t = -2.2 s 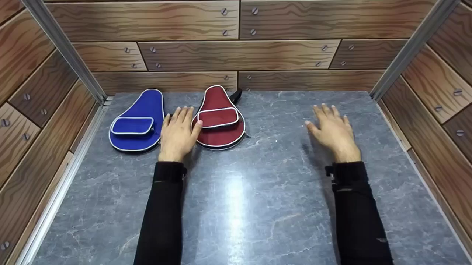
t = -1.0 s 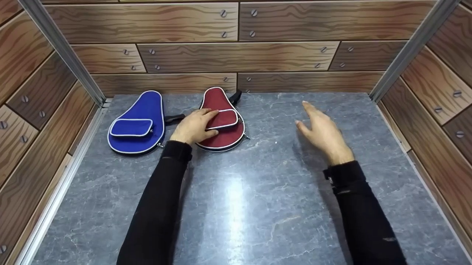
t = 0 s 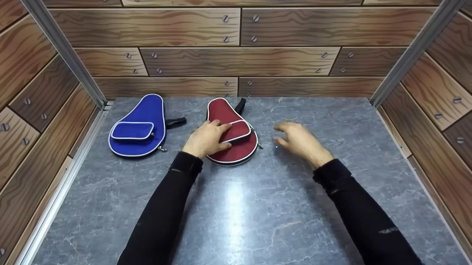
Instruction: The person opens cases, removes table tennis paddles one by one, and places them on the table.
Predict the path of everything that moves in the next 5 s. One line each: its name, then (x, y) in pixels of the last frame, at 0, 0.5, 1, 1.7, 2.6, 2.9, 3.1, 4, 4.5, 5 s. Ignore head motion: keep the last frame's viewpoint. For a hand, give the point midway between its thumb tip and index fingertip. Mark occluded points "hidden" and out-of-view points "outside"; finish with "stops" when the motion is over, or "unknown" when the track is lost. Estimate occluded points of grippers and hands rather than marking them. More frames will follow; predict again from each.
red paddle case with white trim: (229, 132) (234, 135) (236, 136) (236, 136) (236, 136) (236, 136) (236, 136) (236, 138) (238, 143) (242, 147)
left hand: (238, 138) (243, 142) (248, 141) (248, 141) (247, 139) (248, 140) (248, 139) (248, 141) (250, 145) (253, 147)
right hand: (281, 137) (276, 149) (278, 152) (276, 149) (276, 158) (275, 163) (273, 167) (272, 165) (282, 153) (289, 144)

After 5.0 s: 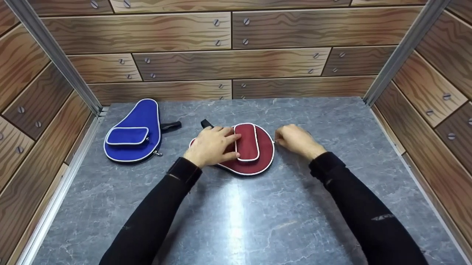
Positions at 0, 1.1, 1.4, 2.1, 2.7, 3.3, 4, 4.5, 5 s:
right hand: (283, 145) (284, 144) (284, 147) (284, 148) (283, 149) (281, 155) (272, 164) (273, 161) (278, 155)

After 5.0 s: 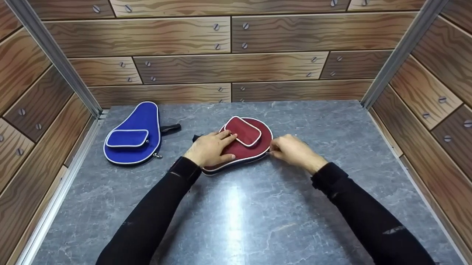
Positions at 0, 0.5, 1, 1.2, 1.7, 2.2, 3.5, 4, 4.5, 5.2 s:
left hand: (243, 149) (244, 151) (245, 154) (248, 153) (257, 155) (257, 155) unknown
right hand: (277, 157) (280, 150) (280, 143) (280, 141) (277, 139) (277, 141) (271, 152) (269, 154) (266, 158) (262, 166)

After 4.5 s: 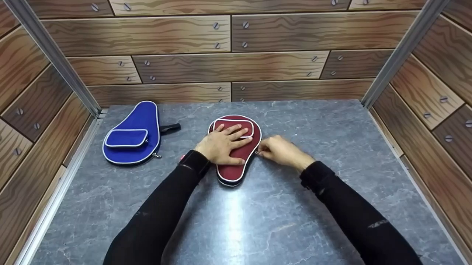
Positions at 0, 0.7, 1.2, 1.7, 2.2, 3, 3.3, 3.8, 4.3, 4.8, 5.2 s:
right hand: (266, 157) (262, 166) (259, 174) (260, 177) (267, 172) (279, 161) (282, 155) (281, 147) stops

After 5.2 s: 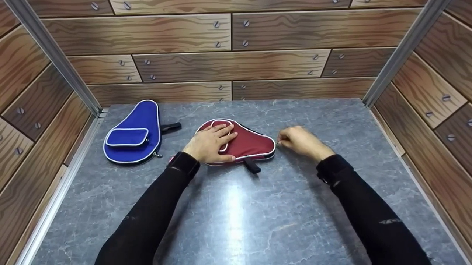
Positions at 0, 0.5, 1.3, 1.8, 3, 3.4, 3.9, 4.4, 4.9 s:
red paddle case with white trim: (232, 144) (232, 144) (231, 144) (232, 144) (241, 150) (244, 154) (245, 152) (248, 148) (247, 147)
left hand: (242, 149) (243, 149) (243, 149) (243, 150) (248, 158) (251, 163) (250, 160) (246, 151) (241, 145)
right hand: (285, 147) (286, 151) (284, 159) (278, 163) (279, 145) (280, 145) (278, 149) (275, 156) (272, 162)

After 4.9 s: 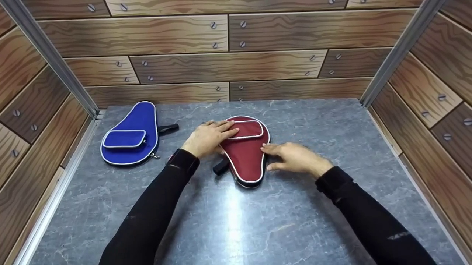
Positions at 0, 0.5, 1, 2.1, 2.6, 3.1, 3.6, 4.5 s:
red paddle case with white trim: (245, 147) (243, 146) (243, 146) (243, 145) (242, 145) (242, 144) (240, 143) (235, 144)
left hand: (239, 146) (236, 141) (256, 147) (274, 147) (274, 142) (273, 137) (267, 129) (237, 116)
right hand: (270, 163) (270, 160) (279, 149) (291, 149) (291, 149) (283, 153) (274, 158) (272, 158)

